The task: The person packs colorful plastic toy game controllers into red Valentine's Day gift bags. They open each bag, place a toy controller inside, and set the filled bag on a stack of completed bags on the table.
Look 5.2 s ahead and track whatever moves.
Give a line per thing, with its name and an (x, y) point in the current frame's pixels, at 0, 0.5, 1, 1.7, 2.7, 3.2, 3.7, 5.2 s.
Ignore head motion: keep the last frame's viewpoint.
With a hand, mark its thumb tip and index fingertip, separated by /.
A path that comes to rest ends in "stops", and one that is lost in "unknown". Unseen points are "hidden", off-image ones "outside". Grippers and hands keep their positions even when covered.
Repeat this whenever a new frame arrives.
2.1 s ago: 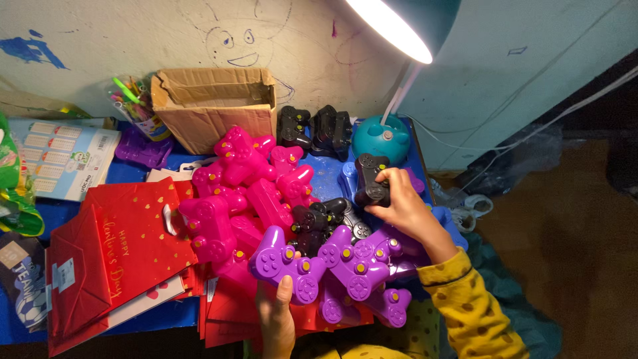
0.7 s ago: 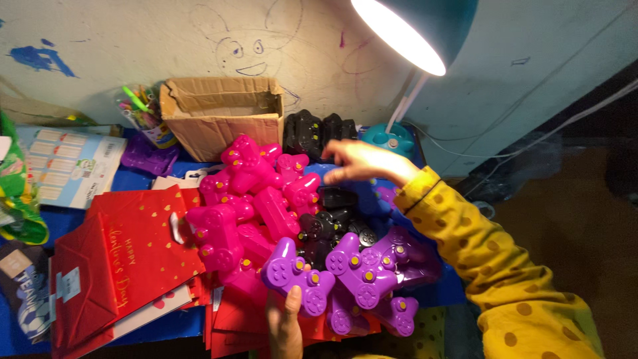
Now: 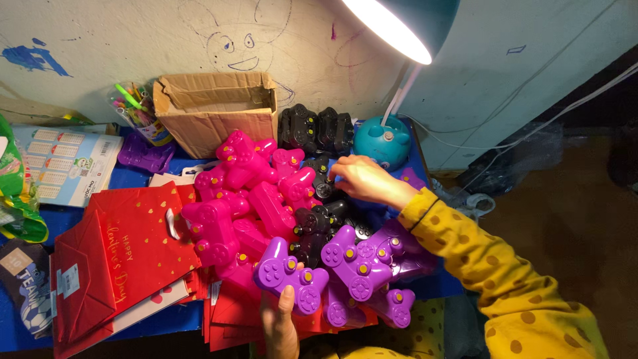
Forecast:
purple toy controller: (291, 276) (299, 281) (300, 283) (298, 290) (273, 288) (264, 289) (285, 277) (301, 265)
black toy controller: (321, 217) (310, 218) (326, 163) (329, 171) (321, 169) hidden hidden hidden
black toy controller: (311, 246) (311, 246) (311, 246) (311, 246) (326, 220) (336, 176) (331, 183) (331, 183)
left hand: (287, 289)/(286, 266) (294, 290)/(293, 269) (293, 298)/(294, 271) (292, 305)/(292, 279) (260, 301)/(265, 276) (247, 300)/(260, 275) (264, 289)/(287, 261) (303, 275)/(285, 246)
right hand: (334, 189)/(330, 179) (306, 240)/(304, 204) (344, 156)/(345, 130) (333, 185)/(346, 162) (336, 210)/(327, 189) (349, 163)/(346, 147) (338, 239)/(318, 218) (354, 313)/(352, 259)

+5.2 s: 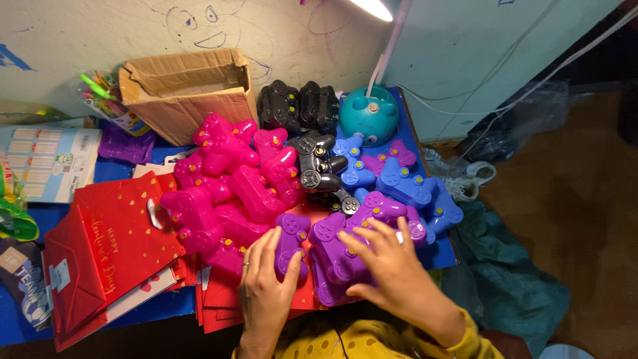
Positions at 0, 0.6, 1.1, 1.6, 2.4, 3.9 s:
black toy controller: (338, 201) (338, 201) (338, 201) (333, 204) (329, 202) (307, 116)
purple toy controller: (339, 246) (320, 237) (299, 245) stops
left hand: (297, 255)/(276, 228) (300, 259)/(290, 236) (308, 271)/(264, 237) (303, 260)/(276, 237) (370, 292)/(352, 270) (382, 317)/(391, 306)
right hand: (350, 289)/(344, 236) (324, 286)/(317, 246) (319, 291)/(306, 260) (344, 226)/(337, 201) (333, 220)/(325, 202) (383, 225)/(376, 197)

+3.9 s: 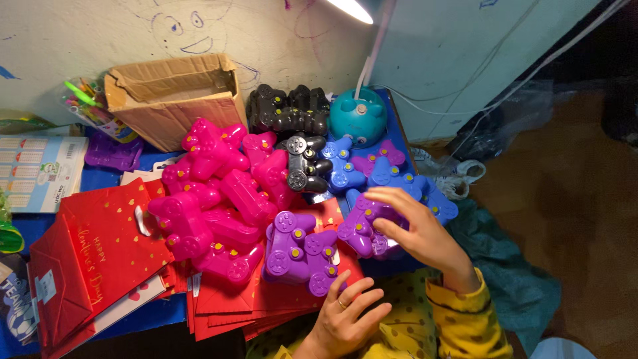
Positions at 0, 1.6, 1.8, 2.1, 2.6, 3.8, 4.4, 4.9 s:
purple toy controller: (290, 245) (290, 245) (290, 245) (290, 245) (290, 238) (282, 228) stops
purple toy controller: (365, 223) hidden (369, 218) (369, 218) (369, 218) (369, 218) (364, 214) (364, 208)
purple toy controller: (396, 231) (396, 231) (396, 231) (396, 231) (396, 231) (396, 231) (387, 236) (381, 228)
magenta-purple toy controller: hidden hidden hidden (368, 325) (321, 238) (317, 238) (319, 228) (318, 221)
right hand: (376, 225)/(368, 198) (316, 228)/(316, 223) (326, 260)/(324, 253) (372, 330)/(362, 321) (323, 292)/(335, 255) (316, 304)/(320, 275) (380, 235)/(394, 202) (376, 225)/(393, 195)

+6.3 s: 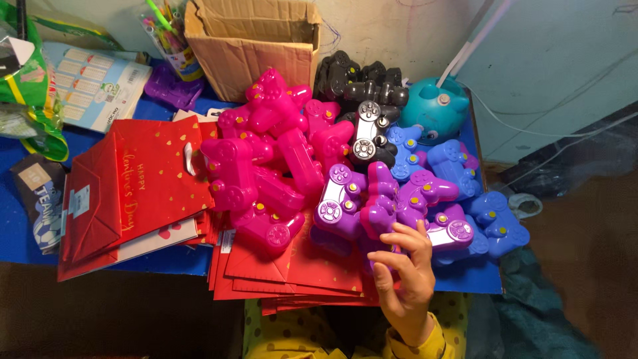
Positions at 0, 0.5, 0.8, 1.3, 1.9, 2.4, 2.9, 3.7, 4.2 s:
purple toy controller: (340, 200) (340, 200) (338, 199) (328, 208) (332, 216) (335, 223) stops
red Valentine's gift bag: (138, 184) (138, 184) (138, 184) (138, 184) (138, 184) (142, 177) (121, 177) (305, 319) (296, 318)
left hand: (388, 314)/(388, 291) (343, 245)/(336, 219) (356, 236)/(321, 196) (310, 242)/(297, 208) (346, 248)/(324, 219) (235, 203)/(209, 182) (111, 209)/(124, 221) (221, 312)/(227, 295) (273, 308)/(277, 303)
right hand: (376, 262)/(374, 256) (376, 269)/(392, 248) (358, 268)/(390, 233) (358, 267)/(385, 234) (372, 262)/(405, 232) (356, 267)/(367, 242) (379, 263)/(389, 246) (418, 331)/(403, 291) (348, 309)/(343, 301)

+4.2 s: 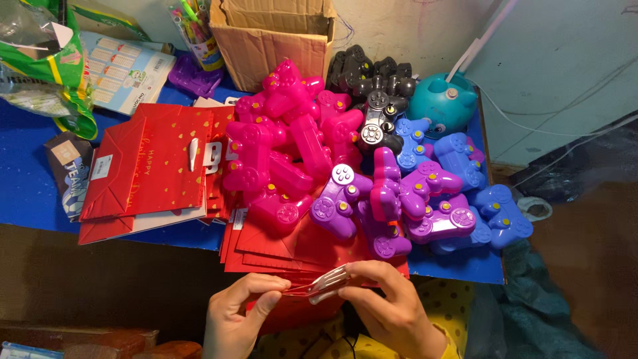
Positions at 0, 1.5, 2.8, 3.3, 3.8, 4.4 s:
magenta-purple toy controller: (385, 184) (385, 184) (384, 184) (418, 205) (342, 343) hidden
red Valentine's gift bag: (299, 297) (322, 317) (332, 305) (329, 349) (309, 314) (335, 334)
left hand: (278, 292)/(281, 287) (302, 284)/(298, 280) (297, 306)/(307, 269) (303, 279)/(307, 273) (295, 199)/(306, 187) (329, 211)/(326, 205)
right hand: (351, 295)/(346, 286) outside (370, 217)/(380, 173) (423, 252)/(442, 196) outside/(335, 325) (333, 269)/(326, 258)

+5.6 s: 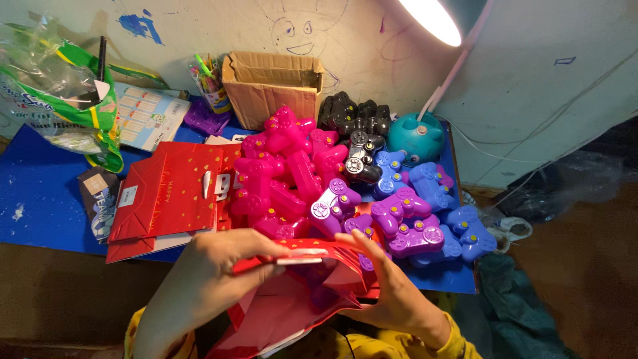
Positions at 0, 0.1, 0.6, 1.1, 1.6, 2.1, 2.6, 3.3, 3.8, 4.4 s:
magenta-purple toy controller: (321, 292) (322, 293) (327, 297) (331, 301) hidden hidden hidden hidden hidden hidden
red Valentine's gift bag: (294, 294) (294, 291) (298, 289) (315, 289) (317, 279) (158, 134) (192, 118) (178, 131) stops
red Valentine's gift bag: (165, 192) (165, 192) (165, 192) (165, 192) (165, 192) (165, 192) (165, 192) (162, 215) (177, 201) (300, 264)
left hand: (274, 271)/(282, 253) (273, 297)/(280, 266) (241, 269)/(258, 254) (242, 283)/(253, 243) (278, 326)/(281, 302) (128, 183)/(106, 172) (185, 133)/(182, 129) (226, 211)/(197, 205) (136, 220)/(134, 213) (255, 267)/(264, 250)
right hand: (338, 314)/(353, 233) (339, 307)/(344, 248) (337, 317)/(344, 242) (352, 334)/(365, 238) (347, 307)/(348, 291) (363, 279)/(357, 252) (358, 288)/(352, 264) (341, 298)/(332, 285) (337, 301)/(330, 290) (371, 267)/(375, 237)

